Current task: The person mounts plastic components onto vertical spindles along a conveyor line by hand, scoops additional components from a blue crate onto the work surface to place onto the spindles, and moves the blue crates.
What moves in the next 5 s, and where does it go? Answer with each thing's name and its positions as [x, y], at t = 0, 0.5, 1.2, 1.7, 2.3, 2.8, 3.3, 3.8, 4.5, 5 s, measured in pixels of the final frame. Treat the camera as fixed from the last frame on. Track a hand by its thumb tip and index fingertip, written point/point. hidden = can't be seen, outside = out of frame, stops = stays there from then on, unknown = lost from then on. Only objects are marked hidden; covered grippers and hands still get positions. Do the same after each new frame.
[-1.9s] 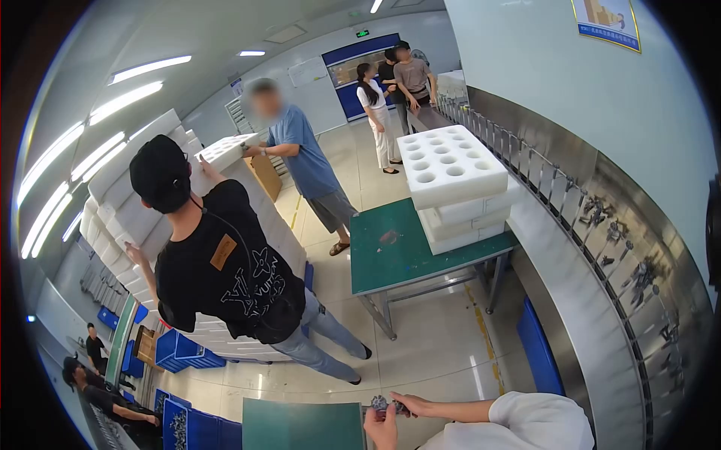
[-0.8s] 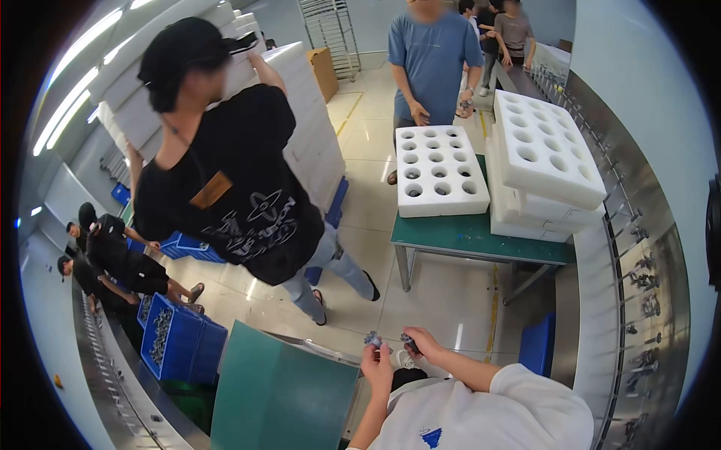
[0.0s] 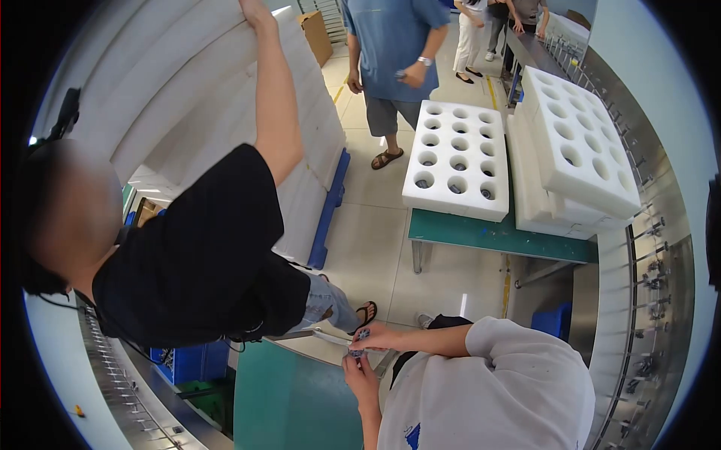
grey star-headed plastic component: [356, 353] [386, 370] outside outside outside outside outside outside [318, 333] [212, 336]
grey star-headed plastic component: [362, 335] [396, 353] outside outside outside outside outside outside [322, 348] [213, 341]
left hand: [364, 356]/[359, 356] [396, 371]/[389, 370] outside outside outside outside outside outside [324, 394]/[308, 399] [242, 376]/[242, 389]
right hand: [350, 347]/[354, 348] [382, 360]/[387, 367] outside outside outside outside outside outside [314, 344]/[313, 337] [216, 343]/[218, 342]

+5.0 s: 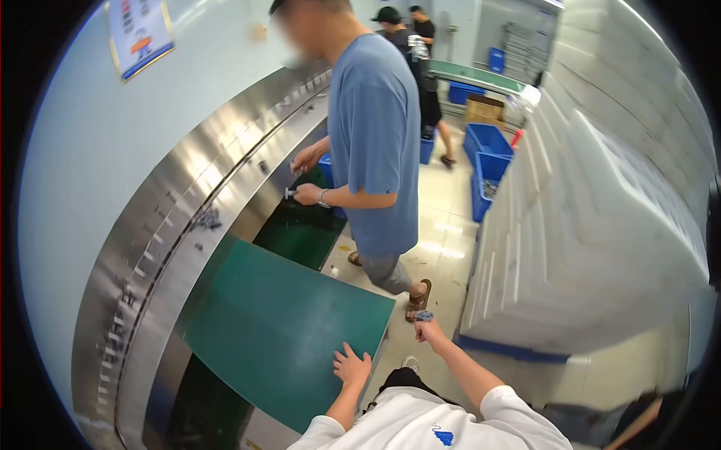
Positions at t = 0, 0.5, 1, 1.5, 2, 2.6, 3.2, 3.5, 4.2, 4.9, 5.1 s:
grey star-headed plastic component: [426, 316] [416, 234] [395, 166] [368, 143] [336, 119] [331, 107] [295, 107] [276, 113] [262, 124] [246, 139] [245, 139]
grey star-headed plastic component: [418, 318] [406, 215] [398, 159] [368, 136] [335, 113] [329, 99] [290, 102] [272, 107] [259, 117] [242, 132] [241, 133]
dark grey cylindrical cap: [264, 168] [264, 168] [264, 168] [264, 168] [264, 168] [300, 129] [314, 120] stops
small grey star-shaped fragment: hidden hidden hidden hidden [257, 160] [257, 160] [257, 160] [261, 157] [234, 171] [228, 179] [223, 178]
left hand: [367, 355]/[345, 345] [372, 288]/[362, 297] [378, 184]/[371, 194] [364, 144]/[358, 149] [315, 106]/[308, 108] [301, 93]/[297, 92] [264, 104]/[258, 105] [250, 123]/[247, 124] [228, 134]/[227, 132] [218, 151]/[215, 154] [213, 152]/[210, 155]
right hand: [416, 326]/[416, 325] [412, 233]/[413, 234] [394, 158]/[393, 160] [365, 134]/[362, 136] [332, 110]/[331, 112] [327, 98]/[326, 100] [288, 102]/[287, 103] [270, 107]/[268, 109] [257, 118]/[255, 120] [240, 133]/[238, 136] [239, 133]/[237, 136]

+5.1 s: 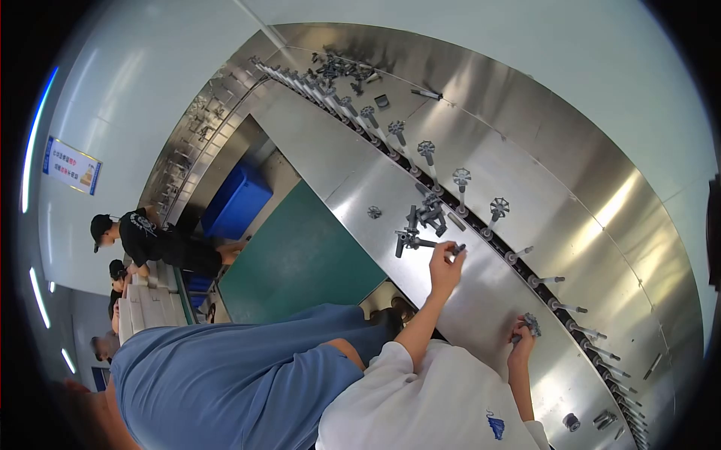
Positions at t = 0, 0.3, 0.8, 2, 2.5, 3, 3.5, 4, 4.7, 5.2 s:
grey star-headed plastic component: [531, 324] [527, 320] [518, 298] [593, 281] [577, 249] [573, 265] stops
grey star-headed plastic component: [517, 336] [512, 329] [503, 295] [615, 315] [589, 279] [549, 308] [562, 291] [650, 328] [627, 340] [618, 340]
small grey star-shaped fragment: [458, 250] [375, 208] [373, 170] stops
grey star-headed plastic component: hidden hidden hidden [530, 215] [529, 219] [540, 232] stops
grey star-headed plastic component: hidden hidden hidden hidden hidden hidden [474, 207] [627, 299] [619, 304] [606, 316]
left hand: [462, 253]/[453, 244] [377, 206]/[366, 205] [401, 177]/[395, 166] [566, 258]/[559, 250] [557, 249]/[553, 240] [469, 249]/[472, 240] [467, 216]/[473, 211] [626, 310]/[627, 301] [615, 316]/[613, 310] [596, 323]/[597, 315]
right hand: [519, 330]/[520, 319] [514, 323]/[515, 312] [503, 289]/[504, 278] [609, 301]/[613, 292] [584, 268]/[590, 263] [550, 292]/[554, 289] [554, 287]/[552, 285] [647, 324]/[646, 320] [622, 334]/[622, 329] [613, 333]/[614, 329]

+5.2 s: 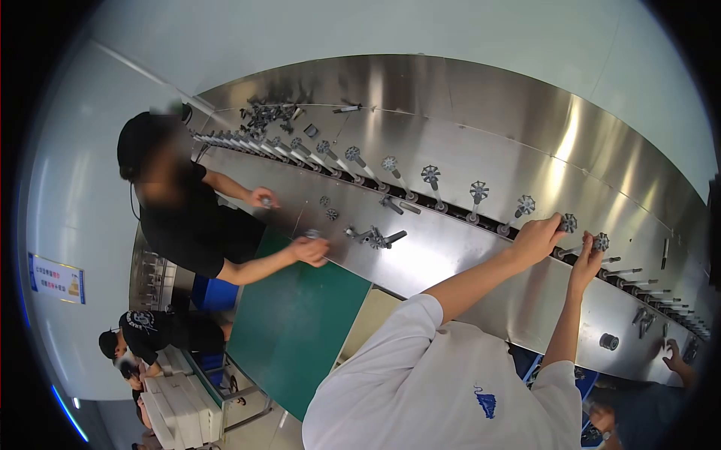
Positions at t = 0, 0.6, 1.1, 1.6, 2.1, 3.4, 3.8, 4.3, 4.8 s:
grey star-headed plastic component: [599, 243] [589, 214] [589, 214] [589, 214] [589, 214] hidden hidden hidden hidden
small grey star-shaped fragment: [324, 201] [324, 201] [324, 201] [324, 201] [324, 201] [324, 201] [324, 201] [253, 204] [261, 189]
small grey star-shaped fragment: [332, 214] [332, 214] [332, 214] [332, 214] [332, 214] [332, 214] [332, 214] [263, 214] [268, 192]
grey star-headed plastic component: [567, 224] [551, 198] [551, 198] [551, 198] [551, 198] hidden hidden hidden hidden
grey star-headed plastic component: [393, 238] [348, 251] [356, 244] [593, 273] hidden hidden hidden hidden hidden
grey star-headed plastic component: [358, 235] [309, 249] [300, 232] [537, 216] [697, 279] hidden hidden hidden hidden
grey star-headed plastic component: hidden hidden hidden [372, 211] [372, 211] [372, 211] [320, 246] [207, 209] [213, 171]
grey star-headed plastic component: hidden hidden hidden [533, 235] [422, 228] [422, 228] [357, 232] [271, 194] [244, 177]
short grey plastic tube: [410, 208] [410, 208] [410, 208] [410, 208] [410, 208] [410, 208] [410, 208] [338, 199] hidden
left hand: [560, 235]/[557, 228] [344, 261]/[335, 243] [325, 245]/[328, 236] [523, 240]/[526, 229] [687, 287]/[685, 281] [512, 250]/[496, 240] [316, 262]/[313, 258] [209, 206]/[198, 206] [214, 173]/[206, 170]
right hand: [589, 239]/[591, 235] [365, 259]/[356, 242] [361, 250]/[361, 247] [582, 279]/[583, 281] unknown

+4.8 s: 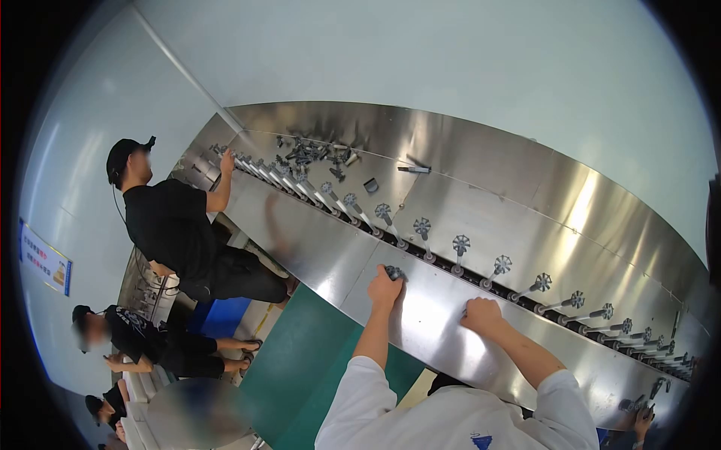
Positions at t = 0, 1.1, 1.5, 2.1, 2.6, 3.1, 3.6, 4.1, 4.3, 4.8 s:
small grey star-shaped fragment: [393, 271] [570, 186] [590, 199] [615, 219] [633, 235] stops
small grey star-shaped fragment: [398, 274] [551, 178] [550, 189] [550, 201] stops
grey star-headed plastic component: [394, 274] [559, 178] [584, 212] [652, 365] hidden [689, 334] [689, 334] [689, 334] [689, 334] hidden
grey star-headed plastic component: [467, 312] hidden hidden [637, 430] hidden hidden hidden hidden hidden hidden
left hand: [399, 279]/[383, 269] [623, 199]/[623, 182] [679, 262]/[673, 257] unknown
right hand: [468, 317]/[472, 313] [648, 205]/[646, 202] unknown

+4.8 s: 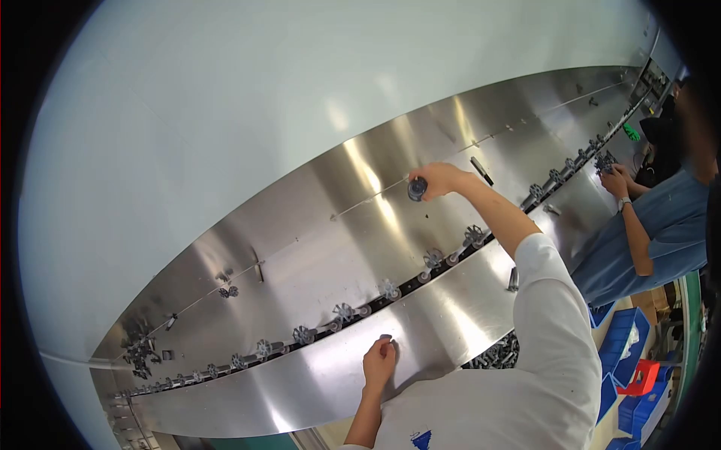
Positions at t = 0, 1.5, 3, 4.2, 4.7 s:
dark grey cylindrical cap: [418, 188] [518, 220] hidden hidden hidden
left hand: [391, 345]/[388, 341] [514, 345]/[511, 340] [573, 380]/[573, 370] [574, 373]/[571, 364] [577, 374]/[577, 365]
right hand: [426, 200]/[415, 182] [556, 280]/[560, 271] [576, 388]/[575, 391] [576, 375]/[573, 375] [579, 377]/[578, 376]

